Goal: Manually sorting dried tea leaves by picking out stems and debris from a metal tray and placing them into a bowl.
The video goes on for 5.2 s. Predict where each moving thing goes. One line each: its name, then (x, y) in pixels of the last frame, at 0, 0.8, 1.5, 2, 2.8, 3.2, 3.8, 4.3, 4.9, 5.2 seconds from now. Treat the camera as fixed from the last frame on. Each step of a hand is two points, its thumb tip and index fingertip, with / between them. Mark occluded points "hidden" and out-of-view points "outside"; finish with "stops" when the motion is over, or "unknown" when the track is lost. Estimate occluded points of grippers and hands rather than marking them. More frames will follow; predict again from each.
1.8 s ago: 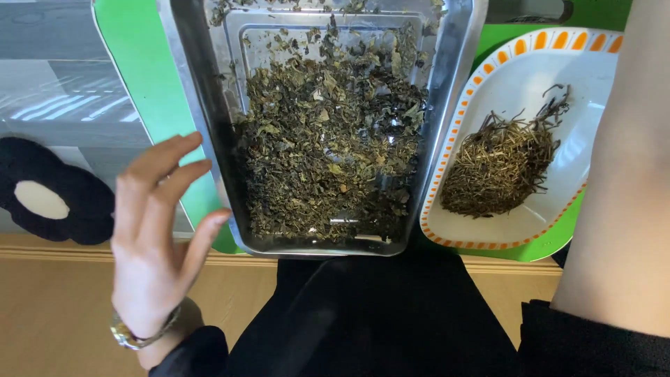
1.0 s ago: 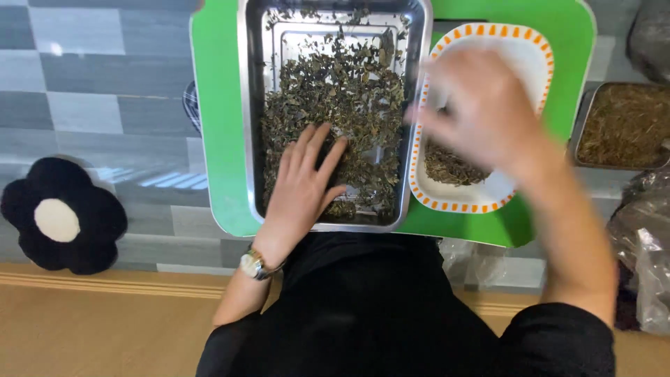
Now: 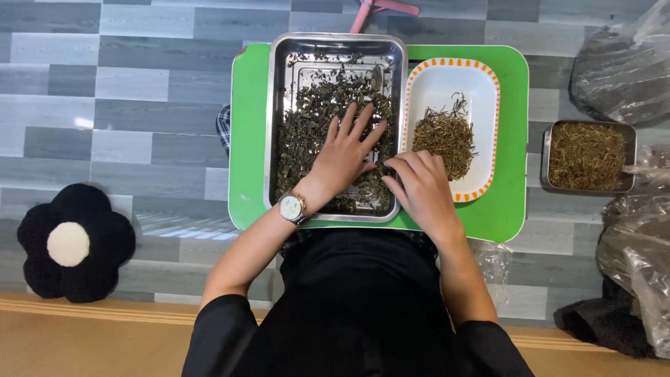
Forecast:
left hand: (371, 166)/(382, 126) (353, 121)/(354, 116) (377, 128)/(388, 113) (378, 198)/(390, 163) (340, 181)/(337, 158) (341, 171)/(341, 153) (334, 169)/(341, 152) (339, 168)/(340, 161) stops
right hand: (384, 178)/(387, 165) (418, 175)/(419, 174) (419, 178)/(419, 179) (400, 184)/(403, 177) (354, 185)/(352, 162) (346, 178)/(344, 158) (345, 171)/(348, 168) (356, 132)/(359, 129) (332, 112)/(335, 107) (336, 111)/(337, 107)

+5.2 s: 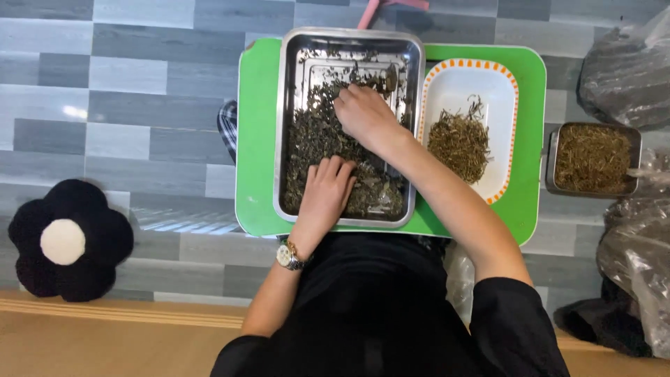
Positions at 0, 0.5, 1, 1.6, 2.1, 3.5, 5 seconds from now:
right hand: (345, 117)/(346, 112) (336, 130)/(328, 110) (374, 118)/(365, 108) (362, 99)/(365, 104) (355, 93)/(359, 99) (339, 82)/(341, 78) (445, 142)/(442, 136)

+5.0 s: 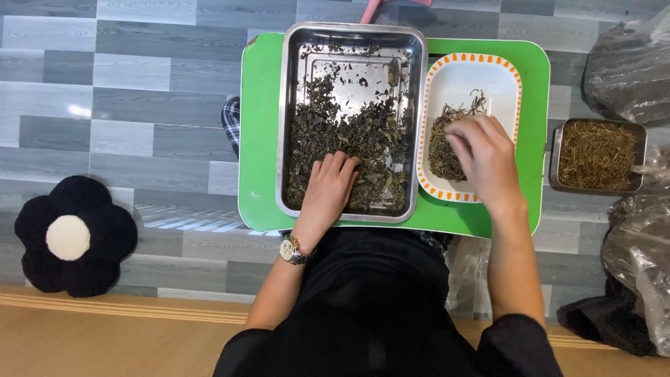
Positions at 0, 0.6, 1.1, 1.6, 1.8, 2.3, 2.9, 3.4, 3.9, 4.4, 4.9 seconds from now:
left hand: (356, 173)/(357, 166) (340, 191)/(336, 154) (357, 190)/(373, 141) (353, 163)/(380, 155) (348, 150)/(378, 142) (368, 124)/(383, 97) (382, 171)/(398, 144) (360, 133)/(384, 124) (329, 184)/(344, 140) (341, 155)/(353, 143) (320, 120)/(322, 108)
right hand: (448, 135)/(445, 129) (451, 157)/(452, 157) (447, 160)/(447, 159) stops

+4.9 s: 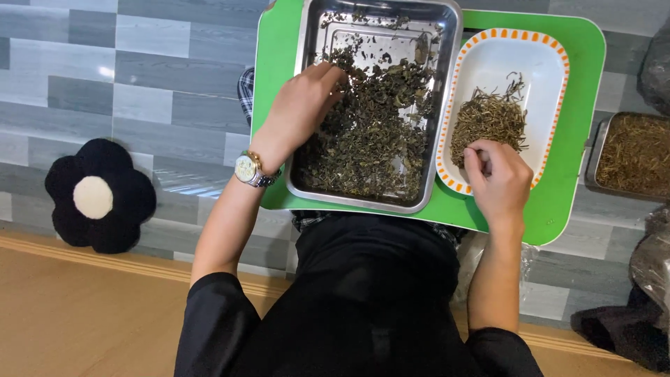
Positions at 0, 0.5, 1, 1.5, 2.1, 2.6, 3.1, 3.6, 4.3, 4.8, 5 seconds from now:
left hand: (337, 98)/(340, 84) (379, 170)/(393, 112) (370, 128)/(386, 112) (322, 181)/(334, 146) (335, 155)/(355, 146) (373, 119)/(386, 106) (328, 111)/(329, 109) (338, 128)/(339, 126) (340, 133)/(336, 131) (337, 138)/(334, 135) (337, 131)/(338, 128)
right hand: (473, 149)/(470, 152) (470, 151)/(472, 151) (471, 150)/(472, 152) (471, 150)/(472, 152) (470, 150)/(472, 152) (471, 151)/(472, 152) (471, 149)/(472, 151) (470, 149)/(472, 150) (464, 152)/(468, 149) (388, 169)/(389, 163) (375, 175)/(377, 169)

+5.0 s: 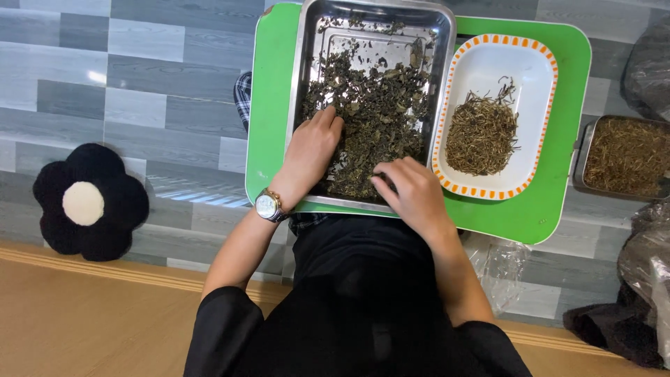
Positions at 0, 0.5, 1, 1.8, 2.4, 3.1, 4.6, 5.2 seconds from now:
left hand: (334, 134)/(335, 131) (333, 133)/(335, 133) (361, 171)/(355, 172) (361, 168)/(361, 169) (374, 177)/(370, 178) (367, 173)/(370, 175) (322, 140)/(336, 137) (340, 139)/(330, 138)
right hand: (373, 177)/(375, 171) (369, 178)/(371, 174) (372, 178)/(373, 171) (380, 171)/(378, 172) (378, 173)/(376, 173) (379, 175)/(380, 176) (485, 163)/(485, 176) (480, 163)/(480, 174)

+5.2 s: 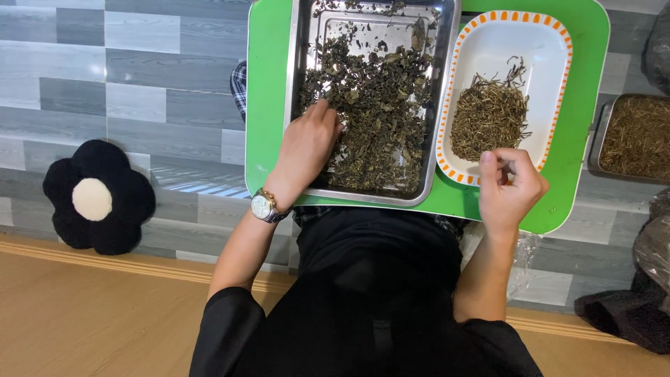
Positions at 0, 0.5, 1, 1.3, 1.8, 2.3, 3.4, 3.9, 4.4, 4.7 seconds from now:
left hand: (341, 128)/(331, 127) (341, 132)/(346, 127) (342, 140)/(344, 138) (351, 154)/(347, 149) (348, 148)/(343, 146) (348, 150)/(341, 145) (348, 159)/(335, 171) (345, 158)/(340, 167) (366, 157)/(363, 101) (358, 146)/(362, 92)
right hand: (489, 149)/(489, 161) (483, 151)/(483, 160) (409, 165)/(413, 165) (377, 169)/(379, 161) (363, 131)/(368, 122) (363, 128)/(367, 120) (316, 142)/(308, 86) (373, 159)/(371, 116) (370, 173)/(369, 101) (364, 154)/(363, 110)

